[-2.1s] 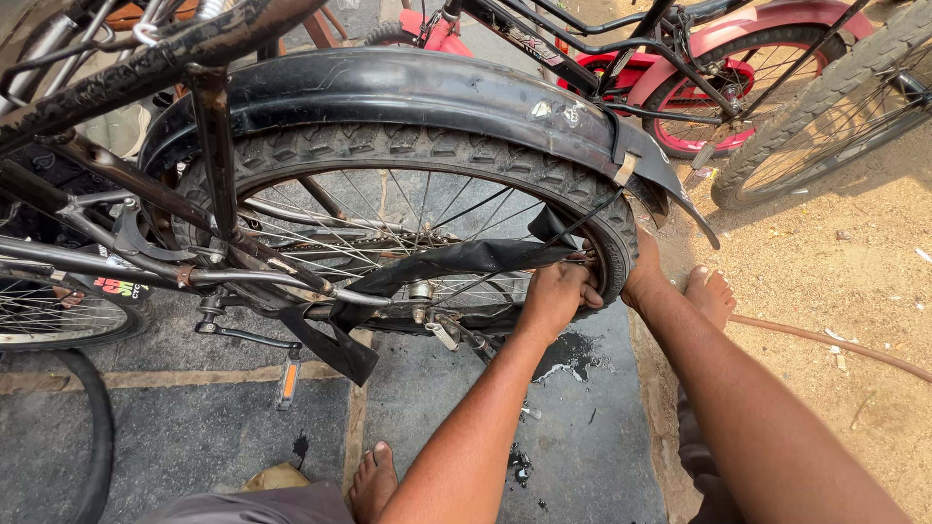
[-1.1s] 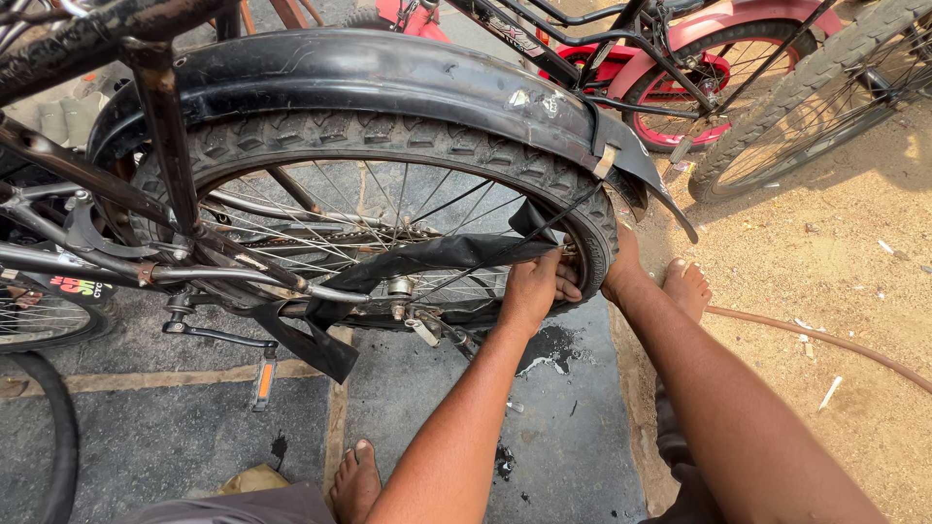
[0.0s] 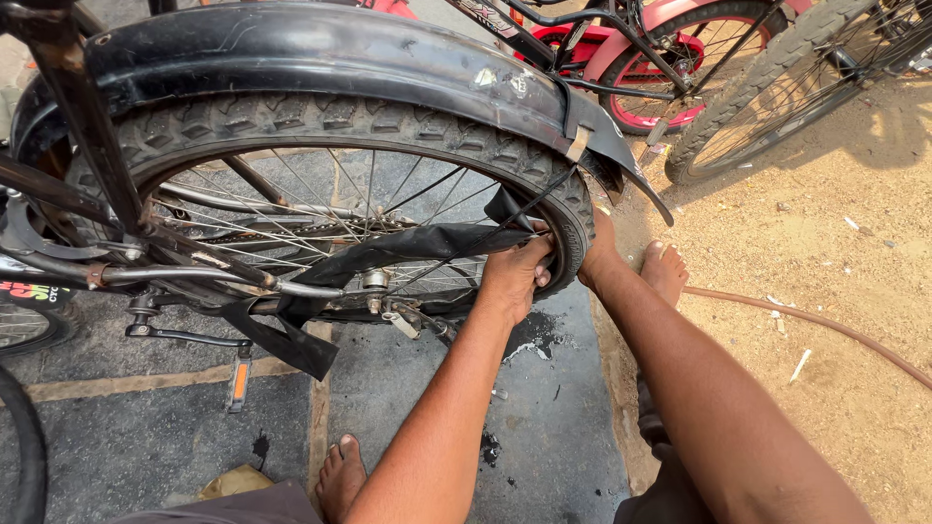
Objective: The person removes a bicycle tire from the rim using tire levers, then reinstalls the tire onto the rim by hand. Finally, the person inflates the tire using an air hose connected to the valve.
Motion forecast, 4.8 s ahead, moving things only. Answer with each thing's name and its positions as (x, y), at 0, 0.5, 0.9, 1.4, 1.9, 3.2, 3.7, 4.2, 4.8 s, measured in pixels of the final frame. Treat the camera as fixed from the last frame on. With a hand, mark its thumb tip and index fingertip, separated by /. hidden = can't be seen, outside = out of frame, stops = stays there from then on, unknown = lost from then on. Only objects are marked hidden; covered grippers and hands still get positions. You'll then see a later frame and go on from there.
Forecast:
bicycle wheel with knobby black tire: (367, 227) (388, 226) (424, 216) (413, 219) (414, 221) (419, 218) (399, 235) (378, 256) (394, 230)
flat black inner tube: (400, 246) (397, 247) (372, 265) (344, 278) (387, 260) (399, 263) (372, 273) (348, 289) (318, 226)
left hand: (555, 238)/(547, 232) (439, 343)/(443, 331) (249, 351)/(213, 385) (145, 320)/(104, 301) (246, 306)/(242, 322) (438, 386)/(436, 364) (547, 347)/(549, 304) (498, 343)/(501, 324) (312, 317)/(283, 318)
right hand: (572, 206)/(554, 202) (574, 227)/(570, 234) (520, 329)/(524, 315) (524, 335)/(503, 304) (556, 310)/(553, 287) (516, 309)/(515, 297) (556, 316)/(559, 286) (534, 327)/(534, 297) (552, 282)/(547, 266)

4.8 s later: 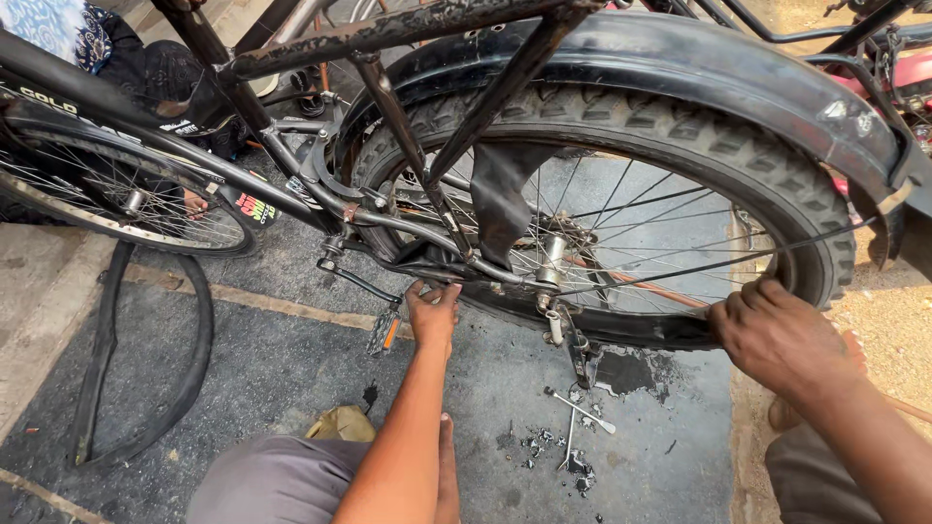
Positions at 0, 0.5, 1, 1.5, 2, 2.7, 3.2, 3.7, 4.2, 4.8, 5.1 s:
bicycle wheel with knobby black tire: (568, 233) (562, 240) (552, 241) (548, 245) (542, 242) (546, 245) (554, 240) (576, 236) (569, 235) (565, 248) (568, 245)
flat black inner tube: (498, 211) (490, 224) (475, 217) (458, 214) (451, 212) (463, 217) (490, 213) (520, 205) stops
left hand: (454, 289)/(427, 283) (470, 328)/(467, 327) (596, 419)/(591, 380) (616, 368)/(614, 337) (611, 374)/(619, 346) (672, 377)/(685, 351) (659, 281)/(617, 240) (724, 181)/(670, 154) (723, 170)/(673, 164) (733, 175)/(681, 147) (727, 180)/(677, 163)
right hand: (727, 330)/(723, 312) (672, 367)/(669, 339) (668, 369)/(666, 336) (678, 376)/(683, 351) (674, 375)/(685, 359) (686, 370)/(698, 342) (705, 334)/(726, 327) (763, 268)/(814, 243) (774, 247)/(814, 224) (758, 297)/(765, 279) (779, 311)/(751, 282)

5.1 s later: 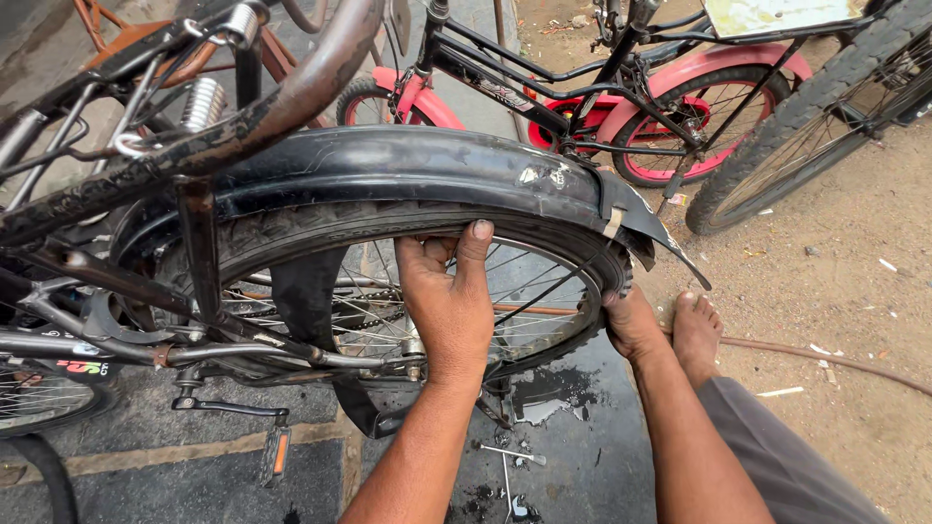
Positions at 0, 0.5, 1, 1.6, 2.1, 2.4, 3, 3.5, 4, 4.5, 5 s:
bicycle wheel with knobby black tire: (408, 309) (408, 316) (428, 307) (417, 305) (419, 303) (429, 301) (424, 313) (426, 309) (427, 312) (416, 305) (428, 304)
flat black inner tube: (306, 303) (306, 303) (375, 398) (389, 393) (383, 391) (392, 393) (404, 409) (425, 399) (429, 395) (389, 388) (393, 404)
left hand: (483, 227)/(447, 220) (464, 247)/(410, 228) (458, 404)/(445, 401) (354, 380)/(347, 396) (319, 384)/(327, 377) (353, 365)/(346, 371) (364, 396)/(366, 398) (393, 395)/(390, 399) (393, 379)/(406, 391) (331, 400)/(361, 398) (546, 419)/(509, 374)
right hand: (609, 299)/(590, 276) (603, 327)/(596, 302) (588, 284)/(617, 270) (587, 290)/(620, 265) (597, 314)/(617, 303) (601, 321)/(611, 304) (588, 312)/(633, 297) (600, 295)/(626, 275) (595, 295)/(627, 270) (599, 317)/(643, 298) (567, 393)/(529, 354)

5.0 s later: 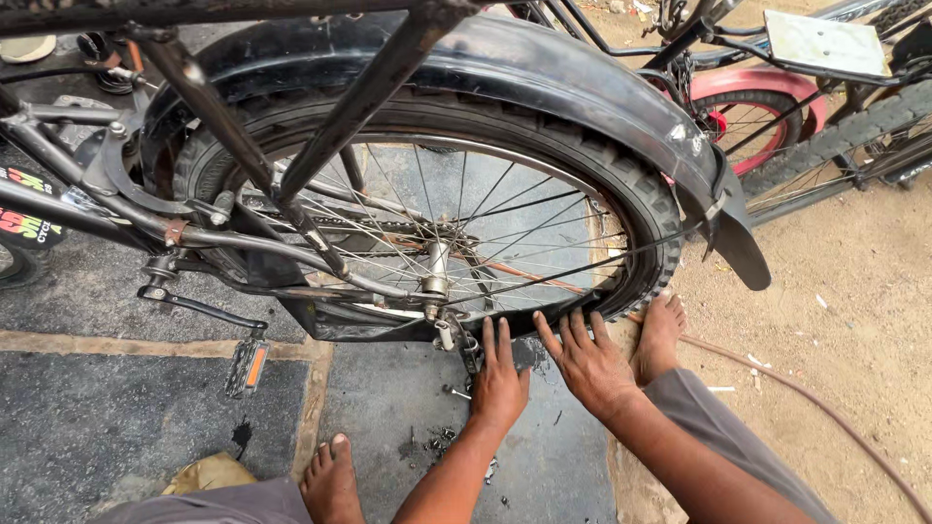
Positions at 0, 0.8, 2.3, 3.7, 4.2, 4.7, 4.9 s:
flat black inner tube: (386, 332) (388, 319) (361, 330) (361, 330) (361, 330) (377, 327) (378, 327)
left hand: (528, 379)/(503, 329) (525, 363)/(533, 322) (636, 201)/(567, 166) (617, 321)/(593, 268) (557, 392)/(557, 367) (511, 369)/(485, 327) (510, 362)/(484, 324)
right hand: (564, 358)/(539, 313) (563, 340)/(575, 327) (619, 237)/(635, 212) (646, 274)/(660, 267) (628, 263)/(656, 252) (535, 354)/(529, 327) (544, 351)/(538, 319)

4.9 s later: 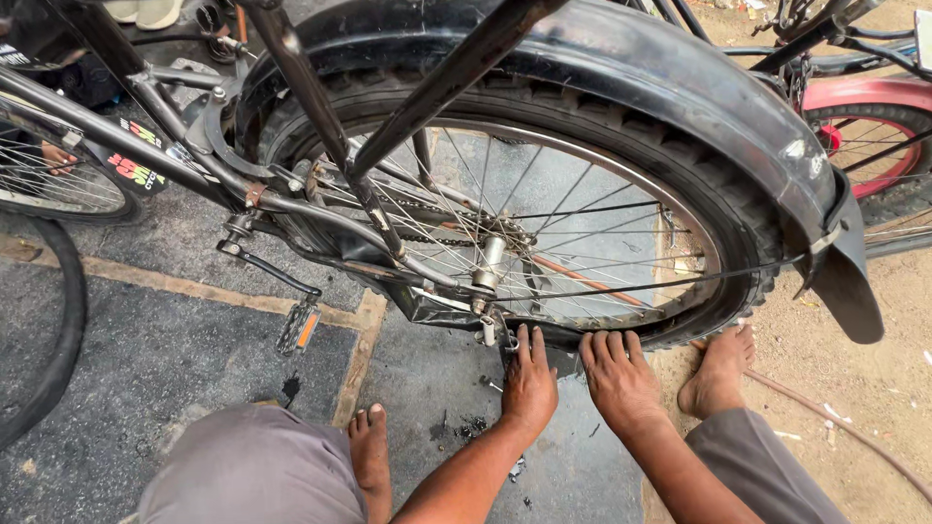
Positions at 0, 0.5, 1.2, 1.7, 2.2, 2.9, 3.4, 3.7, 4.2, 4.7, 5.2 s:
bicycle wheel with knobby black tire: (499, 233) (494, 234) (494, 235) (493, 232) (477, 234) (486, 218) (486, 232) (484, 233) (484, 239) (481, 234) (487, 230)
flat black inner tube: (430, 313) (422, 297) (438, 308) (435, 304) (413, 306) (454, 305) (442, 312) (441, 312) (529, 338) (519, 329) hidden
left hand: (552, 370)/(532, 326) (547, 370)/(553, 352) (641, 344)/(638, 329) (636, 340)/(641, 310) (636, 340)/(622, 319) (672, 373)/(669, 325) (561, 365)/(544, 324) (556, 369)/(552, 328) (556, 376)/(567, 346) (576, 357)/(583, 347) (601, 351)/(603, 341)
right hand: (591, 365)/(590, 330) (594, 351)/(606, 344) (669, 322)/(728, 314) (690, 301)/(732, 280) (668, 291)/(670, 269) (676, 319)/(711, 290) (580, 384)/(581, 357) (579, 371)/(582, 339) (586, 371)/(599, 346) (596, 361)/(609, 340) (624, 348)/(647, 331)

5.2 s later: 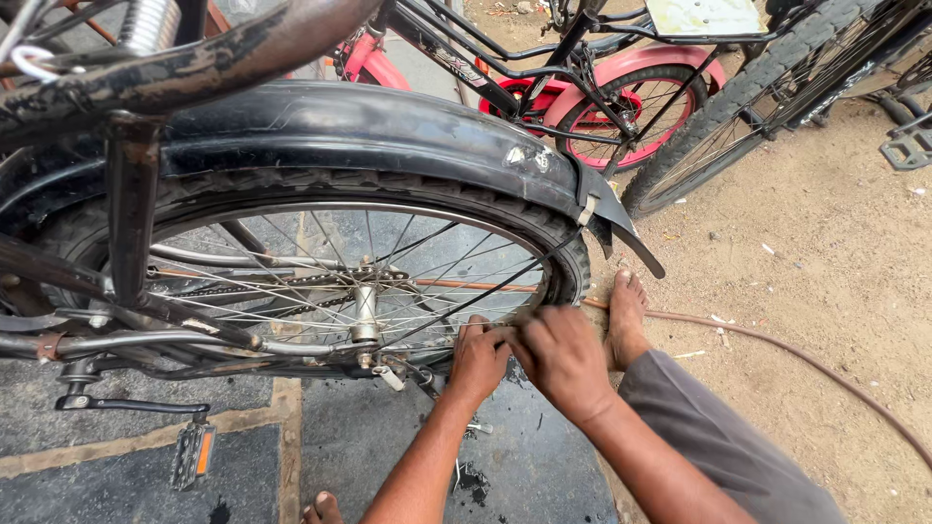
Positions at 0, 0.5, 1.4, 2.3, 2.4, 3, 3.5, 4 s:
left hand: (510, 345)/(510, 335) (520, 327)/(512, 304) (552, 299)/(533, 278) (473, 374)/(459, 338) (471, 375)/(467, 340) (478, 369)/(479, 354) (488, 356)/(496, 341) (495, 347)/(501, 338)
right hand: (514, 338)/(529, 316) (551, 271)/(557, 240) (553, 348)/(572, 331) (504, 366)/(510, 343) (505, 367)/(514, 351) (503, 364)/(512, 352) (506, 355)/(509, 331) (506, 350)/(508, 331)

